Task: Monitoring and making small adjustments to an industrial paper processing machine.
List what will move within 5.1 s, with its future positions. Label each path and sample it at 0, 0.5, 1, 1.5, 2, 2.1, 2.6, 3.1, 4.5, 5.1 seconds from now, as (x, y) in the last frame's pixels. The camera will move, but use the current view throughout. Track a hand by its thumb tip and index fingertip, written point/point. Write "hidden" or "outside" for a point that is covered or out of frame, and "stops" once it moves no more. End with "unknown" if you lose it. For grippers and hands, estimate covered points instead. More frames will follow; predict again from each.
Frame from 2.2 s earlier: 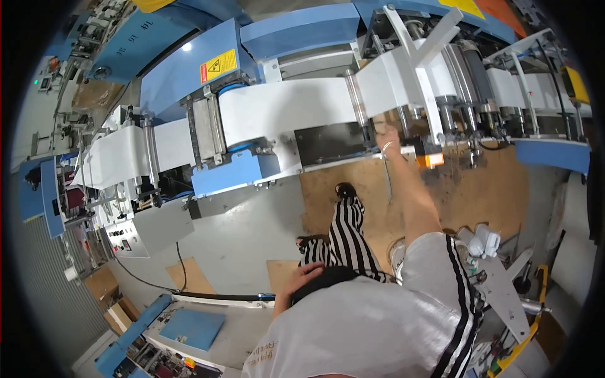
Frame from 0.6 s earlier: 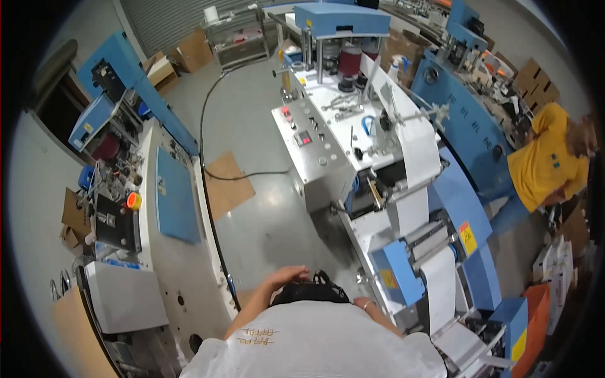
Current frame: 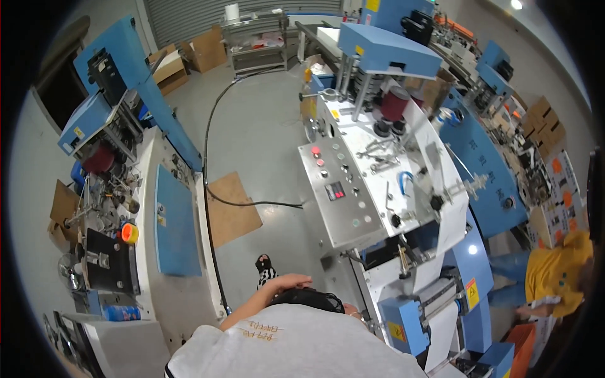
left hand: (309, 279)/(311, 283) (255, 213)/(259, 221) (256, 154)/(261, 160) (269, 147)/(268, 156) (268, 174)/(268, 186) (274, 197)/(272, 206) (278, 323)/(274, 320) outside outside outside
right hand: (341, 310)/(338, 307) (297, 252)/(298, 251) (290, 234)/(289, 234) (269, 217)/(274, 218) (253, 251)/(258, 253) (256, 258)/(259, 259) (255, 316)/(255, 312) (290, 373)/(286, 370) outside outside

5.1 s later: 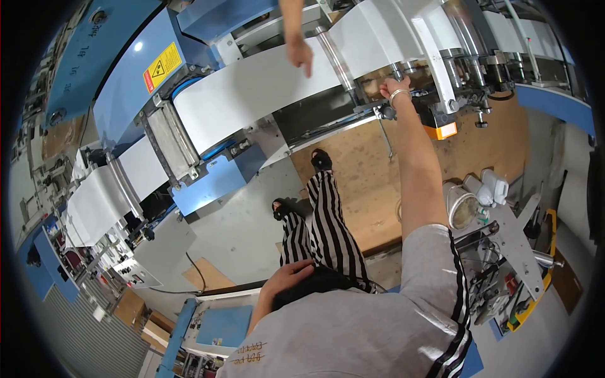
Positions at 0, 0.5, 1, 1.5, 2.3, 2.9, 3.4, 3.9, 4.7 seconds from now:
left hand: (311, 269)/(313, 263) (310, 270)/(312, 263) (307, 272)/(308, 262) (306, 271)/(308, 264) (309, 264)/(310, 262) (314, 257)/(314, 258) (307, 259)/(308, 259) (293, 270)/(295, 268) (283, 272)/(284, 269)
right hand: (387, 82)/(402, 78) (363, 100)/(375, 90) (334, 187)/(337, 187) (344, 180)/(346, 180) (348, 167)/(348, 168) (397, 77)/(403, 69) (396, 77)/(404, 67) (338, 183)/(335, 180) (344, 222)/(342, 224)

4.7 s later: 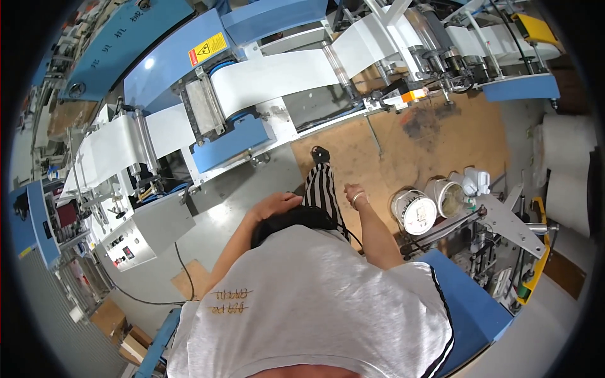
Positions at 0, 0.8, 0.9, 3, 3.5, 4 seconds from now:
left hand: (299, 199)/(298, 204) (311, 192)/(307, 197) (312, 191)/(308, 197) (315, 186)/(313, 189) (297, 211)/(296, 210) (272, 236)/(275, 233)
right hand: (346, 186)/(344, 190) (349, 189)/(349, 185) (349, 188)/(349, 184) (355, 98)/(359, 91) (350, 194)/(348, 190) (326, 188)/(322, 182)

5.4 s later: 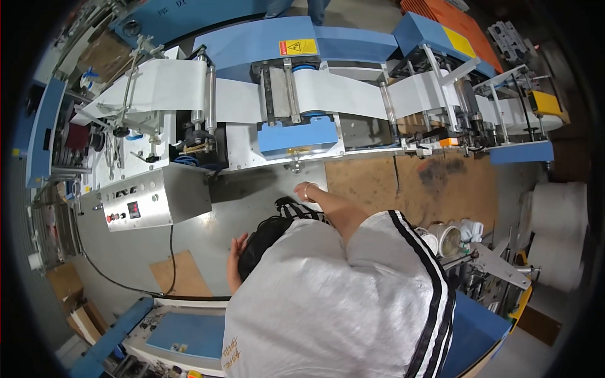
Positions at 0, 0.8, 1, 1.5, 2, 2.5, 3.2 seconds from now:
left hand: (231, 243)/(246, 237) (159, 280)/(168, 272) (152, 286)/(160, 277) (114, 277)/(121, 271) (96, 278)/(100, 274) (62, 252)/(65, 250) (36, 204)/(37, 202)
right hand: (300, 197)/(293, 195) (225, 226)/(225, 225) (192, 239)/(192, 239) (141, 246)/(144, 243) (116, 244)/(117, 243) (85, 230)/(90, 229) (38, 200)/(37, 198)

